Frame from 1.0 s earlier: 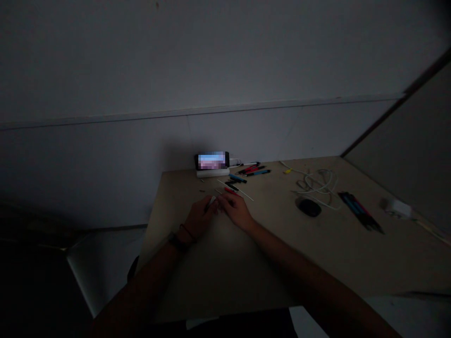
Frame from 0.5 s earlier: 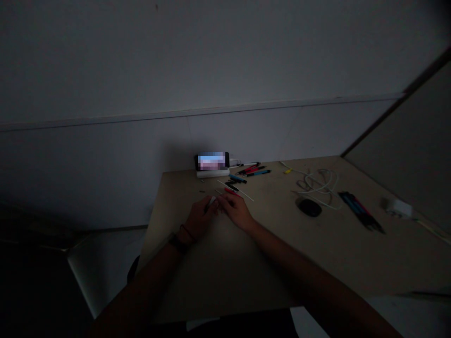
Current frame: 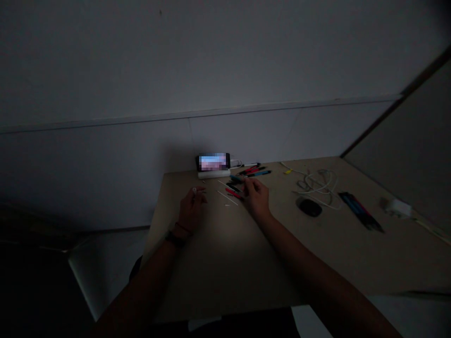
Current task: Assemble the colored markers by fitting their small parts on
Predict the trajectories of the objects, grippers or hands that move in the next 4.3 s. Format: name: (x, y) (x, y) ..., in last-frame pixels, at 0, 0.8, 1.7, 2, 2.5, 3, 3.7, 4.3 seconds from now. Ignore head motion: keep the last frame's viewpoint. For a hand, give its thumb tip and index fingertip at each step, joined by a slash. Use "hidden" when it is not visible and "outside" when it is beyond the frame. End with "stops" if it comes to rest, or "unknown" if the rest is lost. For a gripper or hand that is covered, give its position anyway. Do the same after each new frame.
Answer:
white marker barrel with black clip: (194, 194) (202, 198) (210, 204) (209, 203) (194, 195) (195, 194) (205, 201) (206, 201)
left hand: (200, 191)/(205, 190) (208, 197)/(213, 193) (216, 202)/(220, 196) (216, 201)/(218, 194) (201, 191)/(207, 194) (201, 190)/(207, 196) (210, 197)/(215, 192) (212, 199)/(216, 191)
right hand: (246, 178)/(241, 185) (234, 192)/(233, 188) (233, 194)/(231, 193) (232, 195)/(231, 193) (231, 195)/(231, 194) (231, 197)/(231, 196) (239, 182)/(236, 184) (238, 182)/(238, 184)

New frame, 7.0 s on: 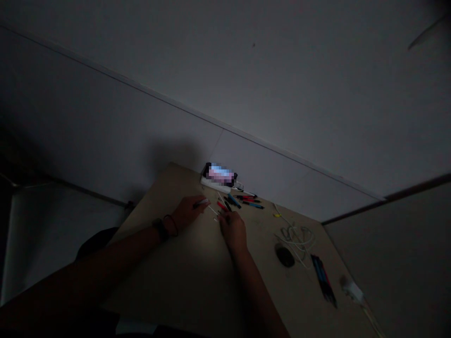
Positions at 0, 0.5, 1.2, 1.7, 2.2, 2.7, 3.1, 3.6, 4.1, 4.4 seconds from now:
white marker barrel with black clip: (200, 204) (198, 199) (198, 197) (200, 200) (205, 206) (206, 213) (203, 210) stops
thin white ink refill: (214, 211) (212, 213) (211, 216) (218, 207) (226, 207) (227, 213) (215, 207) (212, 202) stops
left hand: (210, 203)/(204, 212) (207, 198)/(206, 207) (205, 195)/(206, 202) (208, 199)/(210, 207) (213, 207)/(215, 212) (213, 216)/(210, 222) (213, 211)/(208, 220) stops
right hand: (221, 217)/(221, 218) (221, 217)/(219, 218) (220, 219)/(219, 220) (224, 213)/(221, 216) (221, 210)/(219, 211) (221, 213)/(219, 215) (222, 211)/(222, 207) (221, 214)/(219, 213) (226, 209)/(222, 205) (226, 208)/(225, 208)

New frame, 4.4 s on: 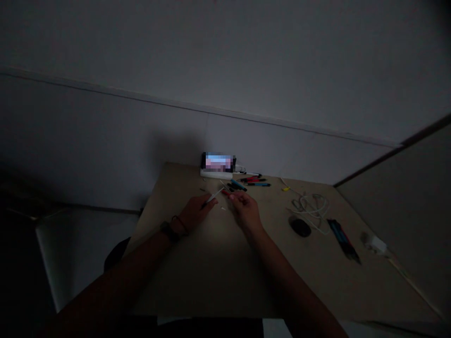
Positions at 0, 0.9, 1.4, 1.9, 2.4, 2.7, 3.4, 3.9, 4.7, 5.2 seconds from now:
left hand: (216, 201)/(212, 210) (219, 204)/(211, 211) (219, 205)/(213, 212) (219, 203)/(214, 210) (219, 201)/(213, 209) (213, 195)/(215, 200) (214, 195)/(216, 201) (214, 195)/(217, 201) (216, 196)/(217, 202) (217, 199)/(215, 205)
right hand: (229, 195)/(229, 196) (239, 192)/(235, 190) (236, 193)/(232, 192) (242, 197)/(241, 192) (236, 204)/(238, 197) (242, 198)/(243, 194) (234, 196)/(235, 191) (231, 199)/(229, 194) (235, 193)/(229, 189) (237, 191)/(237, 188)

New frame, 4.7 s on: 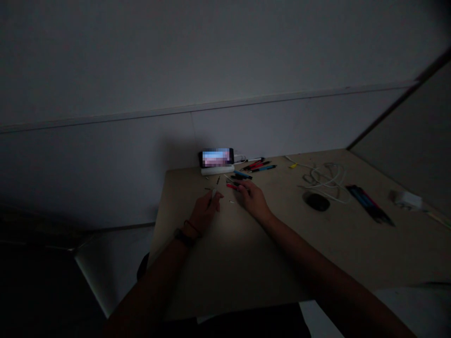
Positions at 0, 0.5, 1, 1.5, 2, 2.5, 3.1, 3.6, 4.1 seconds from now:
thin white ink refill: (216, 187) (220, 189) (224, 192) (226, 193) (226, 194) (227, 194) hidden hidden hidden
black marker grip section: (237, 184) (240, 181) (245, 178) (245, 179) (243, 181) (240, 184) (230, 192) stops
left hand: (219, 194)/(223, 199) (222, 196)/(222, 203) (224, 200)/(223, 207) (225, 201)/(220, 210) (226, 201)/(221, 210) (226, 202)/(222, 210) (226, 202)/(224, 208) (226, 201)/(226, 204) (226, 202)/(230, 195)
right hand: (239, 185)/(233, 183) (239, 184)/(239, 181) (246, 180)/(245, 178) (246, 180)/(245, 178) (244, 182)/(244, 178) (239, 185)/(239, 185) (227, 195)/(227, 195) stops

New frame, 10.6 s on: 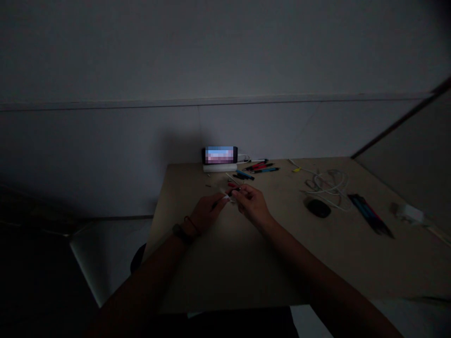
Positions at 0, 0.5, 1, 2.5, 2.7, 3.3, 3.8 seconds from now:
right hand: (232, 193)/(233, 195) (232, 192)/(235, 194) (231, 192)/(232, 195) (246, 182)/(227, 188) (247, 182)/(228, 188) (229, 194)/(226, 198) (227, 196)/(227, 200)

